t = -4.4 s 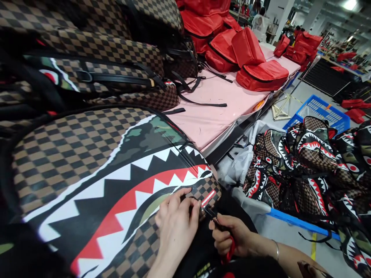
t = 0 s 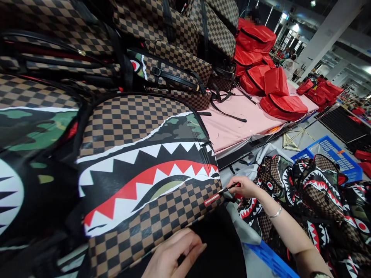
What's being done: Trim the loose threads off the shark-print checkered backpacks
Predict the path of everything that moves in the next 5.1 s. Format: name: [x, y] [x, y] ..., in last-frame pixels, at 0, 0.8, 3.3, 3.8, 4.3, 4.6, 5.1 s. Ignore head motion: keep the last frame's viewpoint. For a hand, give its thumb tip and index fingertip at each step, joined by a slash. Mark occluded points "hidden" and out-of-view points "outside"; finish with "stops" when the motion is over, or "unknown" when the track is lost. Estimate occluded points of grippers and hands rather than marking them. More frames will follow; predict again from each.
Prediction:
shark-print checkered backpack: [148, 178] [148, 178] [161, 169] [183, 156] [181, 164] [180, 168] [174, 174]
red and black thread snips: [228, 188] [225, 190] hidden [257, 157] [176, 190] [181, 198] [168, 198]
right hand: [228, 192]/[227, 191] [223, 195]/[221, 193] [224, 155]/[224, 151] [245, 153]/[250, 139] [185, 191]/[164, 189] [184, 198]/[169, 197] [167, 203]/[163, 198]

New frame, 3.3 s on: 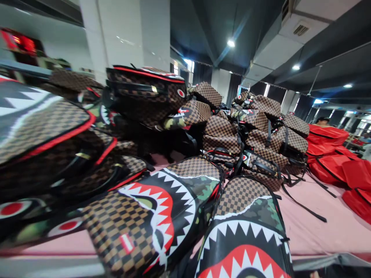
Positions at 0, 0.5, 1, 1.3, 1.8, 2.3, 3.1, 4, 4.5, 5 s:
shark-print checkered backpack: [246, 243] [274, 239] [269, 249] [269, 254] [269, 259] [274, 262] [274, 259] [274, 262] [277, 263] [273, 262]
red and black thread snips: hidden outside outside outside outside outside outside outside [239, 249] outside
right hand: [311, 261]/[310, 255] [353, 277]/[354, 253] outside/[250, 273] outside outside outside outside outside [238, 260]/[238, 257] outside/[249, 275]

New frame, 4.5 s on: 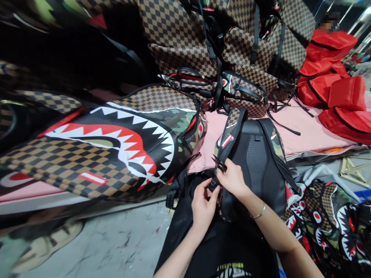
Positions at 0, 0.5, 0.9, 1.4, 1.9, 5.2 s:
shark-print checkered backpack: [253, 167] [250, 166] [250, 165] [251, 167] [252, 170] [259, 172]
red and black thread snips: [220, 164] [230, 179] [220, 181] [219, 183] [221, 183] [239, 217]
right hand: [219, 170]/[219, 168] [230, 181]/[230, 177] [226, 182]/[224, 182] [222, 184]/[220, 182] [222, 185]/[219, 183] [229, 214]/[234, 222]

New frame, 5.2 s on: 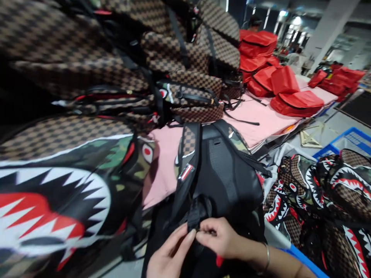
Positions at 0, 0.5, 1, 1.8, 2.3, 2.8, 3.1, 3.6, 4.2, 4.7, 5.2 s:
shark-print checkered backpack: [219, 178] [212, 173] [212, 172] [212, 172] [211, 173] [210, 174] [211, 175] [209, 177] [209, 177] [209, 176] [211, 174]
red and black thread snips: [208, 234] [203, 217] [201, 219] [200, 217] [203, 219] [203, 209] [194, 213] [190, 209] [185, 227] [185, 224] [191, 221]
right hand: [193, 237]/[203, 242] [205, 224]/[203, 216] [205, 225]/[202, 217] [202, 221]/[200, 218] [204, 222]/[201, 219] [202, 213]/[200, 210] [183, 222]/[187, 222] [186, 218]/[184, 208] [190, 227]/[185, 223] [189, 225]/[184, 221] [192, 226]/[190, 219]

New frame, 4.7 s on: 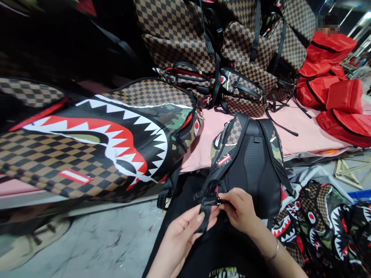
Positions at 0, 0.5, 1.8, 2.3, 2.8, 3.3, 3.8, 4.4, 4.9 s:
shark-print checkered backpack: [248, 168] [250, 167] [259, 154] [249, 160] [234, 169] [229, 172] stops
red and black thread snips: [219, 202] [224, 201] hidden hidden [268, 198] [263, 204] [273, 192] [271, 189] [281, 190]
right hand: [223, 204]/[219, 198] [225, 206]/[223, 199] [299, 188]/[298, 192] unknown

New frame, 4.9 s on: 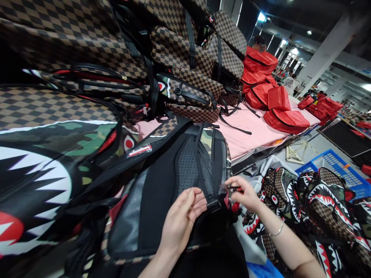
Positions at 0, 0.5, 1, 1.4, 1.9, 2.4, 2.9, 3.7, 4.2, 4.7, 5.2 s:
shark-print checkered backpack: [173, 189] [175, 190] [172, 190] [174, 190] [173, 190] [172, 190] [173, 190] [172, 190] [178, 190] [183, 185] [181, 185]
red and black thread snips: [234, 189] [211, 217] [225, 188] [233, 188] [222, 187] [220, 190] [224, 186] [229, 199] [229, 201] [222, 220] [207, 219]
left hand: [199, 191]/[200, 192] [211, 185]/[198, 192] [199, 185]/[190, 189] [201, 186]/[191, 191] [201, 186]/[190, 191] [202, 186]/[191, 191] [201, 186]/[192, 191] [200, 185]/[193, 191] [210, 229]/[224, 229] unknown
right hand: [225, 197]/[224, 187] [216, 208]/[216, 214] [225, 191]/[224, 187] [229, 188]/[227, 184] [221, 189]/[221, 187] [220, 193]/[220, 190] [225, 190]/[224, 188] [224, 205]/[225, 196] [220, 210]/[224, 213] [221, 225]/[222, 223] [204, 230]/[208, 219]

